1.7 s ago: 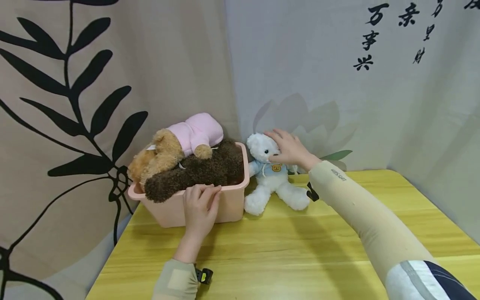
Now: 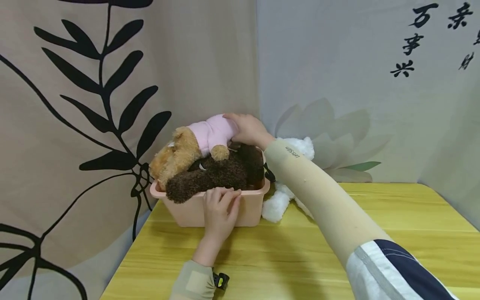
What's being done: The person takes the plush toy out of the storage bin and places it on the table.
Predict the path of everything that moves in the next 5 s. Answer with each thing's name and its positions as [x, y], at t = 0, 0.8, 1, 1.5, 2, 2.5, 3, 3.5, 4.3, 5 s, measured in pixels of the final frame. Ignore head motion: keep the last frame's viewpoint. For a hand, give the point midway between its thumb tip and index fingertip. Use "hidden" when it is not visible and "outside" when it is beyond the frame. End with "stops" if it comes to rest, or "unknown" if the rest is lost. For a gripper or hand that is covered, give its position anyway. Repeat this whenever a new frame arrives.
tan teddy bear in pink hoodie: [196, 142] [196, 141] [196, 138] [203, 130] [229, 134] [245, 139] [248, 139] [334, 133] [356, 178] [352, 177]
right hand: [224, 126] [220, 128] [224, 123] [238, 107] [255, 112] [260, 143] [269, 145] [358, 126] [349, 160] [341, 154]

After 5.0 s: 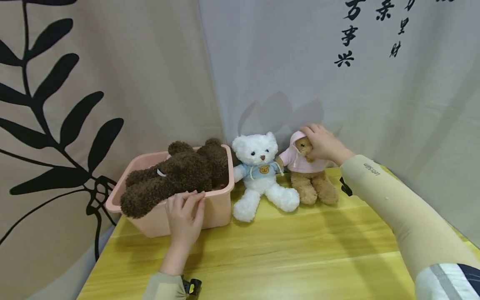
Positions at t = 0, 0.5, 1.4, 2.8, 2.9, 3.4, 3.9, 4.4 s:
tan teddy bear in pink hoodie: [308, 166] [307, 164] [307, 154] stops
dark brown teddy bear: [179, 173] [179, 173] [179, 173] [191, 128] [200, 127] [201, 147] [206, 145] [201, 146]
left hand: [199, 196] [199, 196] [200, 197] [199, 196] [199, 196] [198, 196] [194, 195] [167, 201]
right hand: [299, 144] [295, 145] [211, 153] [210, 100] [212, 94] [201, 113] [228, 109] [210, 119]

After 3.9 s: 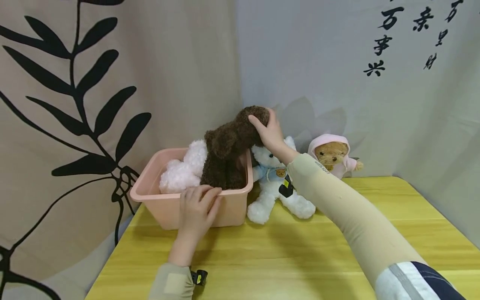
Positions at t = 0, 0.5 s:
left hand: [215, 193] [188, 196]
right hand: [253, 111] [235, 119]

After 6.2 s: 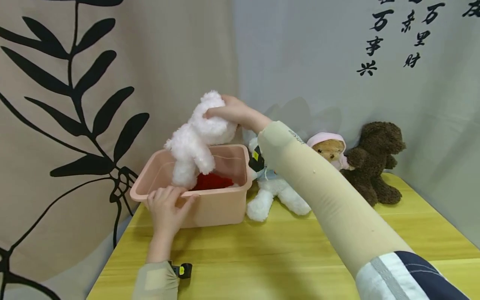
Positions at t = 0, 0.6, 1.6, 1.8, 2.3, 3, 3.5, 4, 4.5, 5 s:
pale pink teddy bear: [197, 139] [211, 143] [207, 141] [211, 137] [224, 120] [276, 124] [291, 197] [284, 204] [283, 203] [279, 209]
right hand: [204, 112] [227, 105] [213, 120] [218, 113] [234, 90] [295, 90] [293, 165] [275, 179] [278, 173] [287, 176]

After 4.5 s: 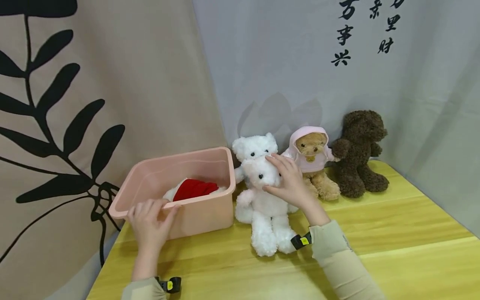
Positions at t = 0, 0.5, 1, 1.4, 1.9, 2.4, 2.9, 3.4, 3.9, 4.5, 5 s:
white plush toy in red shirt: [195, 189] [195, 189] [195, 189] [195, 189] [195, 189] [195, 189] [195, 189] [192, 186] [195, 179] stops
right hand: [260, 173] [269, 175] [250, 178] [193, 155] [190, 157] [189, 175] [196, 191] [196, 174] [185, 156] [190, 166] [192, 178]

